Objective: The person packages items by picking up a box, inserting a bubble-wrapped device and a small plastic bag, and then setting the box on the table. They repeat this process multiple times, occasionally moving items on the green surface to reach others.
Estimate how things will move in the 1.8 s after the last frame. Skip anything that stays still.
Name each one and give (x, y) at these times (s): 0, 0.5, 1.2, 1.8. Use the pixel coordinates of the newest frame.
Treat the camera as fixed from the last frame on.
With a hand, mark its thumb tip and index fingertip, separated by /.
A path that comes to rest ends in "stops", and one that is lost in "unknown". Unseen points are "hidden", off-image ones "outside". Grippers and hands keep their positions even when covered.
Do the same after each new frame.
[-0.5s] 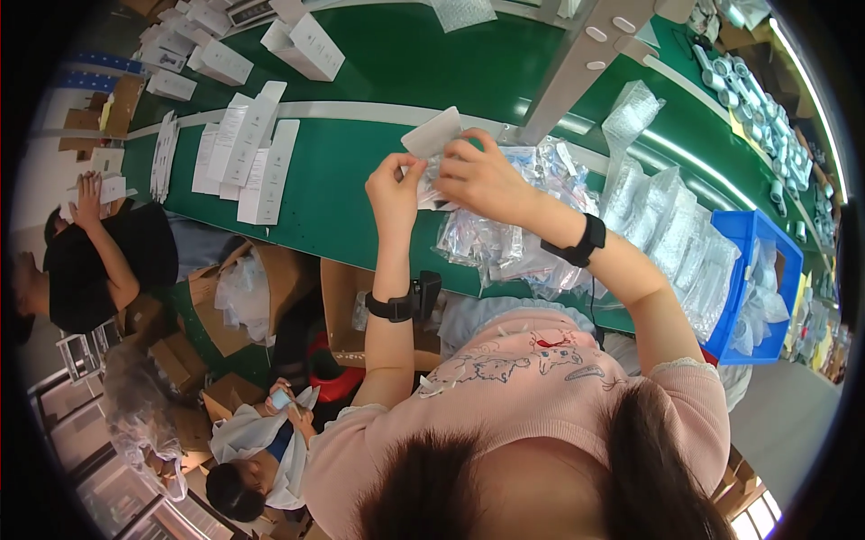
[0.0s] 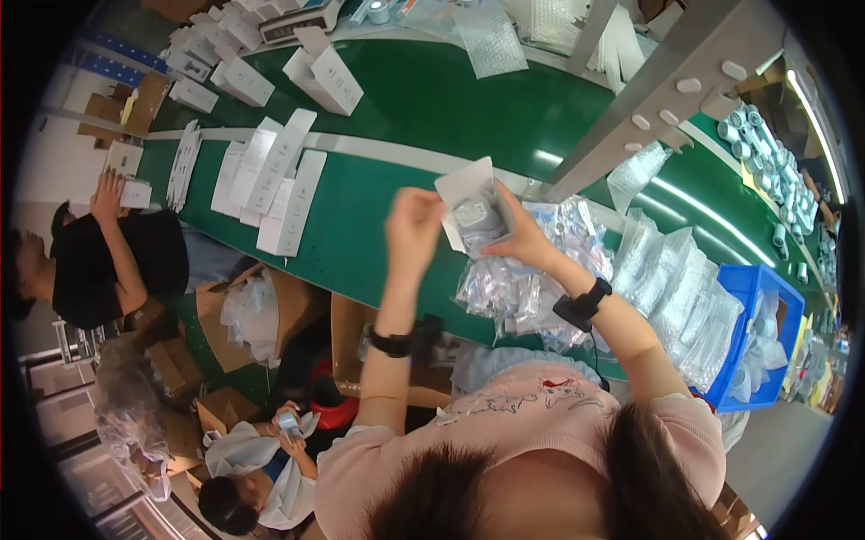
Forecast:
white cardboard box: (476, 216) (485, 77) (448, 85) (448, 85)
white cardboard box: (277, 166) (304, 145) (434, 262) (499, 267)
bubble-wrapped device: (637, 173) hidden hidden (610, 223)
left hand: (430, 203)/(415, 189) (306, 180)/(264, 145) (440, 241)/(426, 207) (505, 275)/(481, 234)
right hand: (482, 246)/(492, 178) (473, 114)/(519, 82) (601, 138)/(631, 128) (671, 196)/(668, 178)

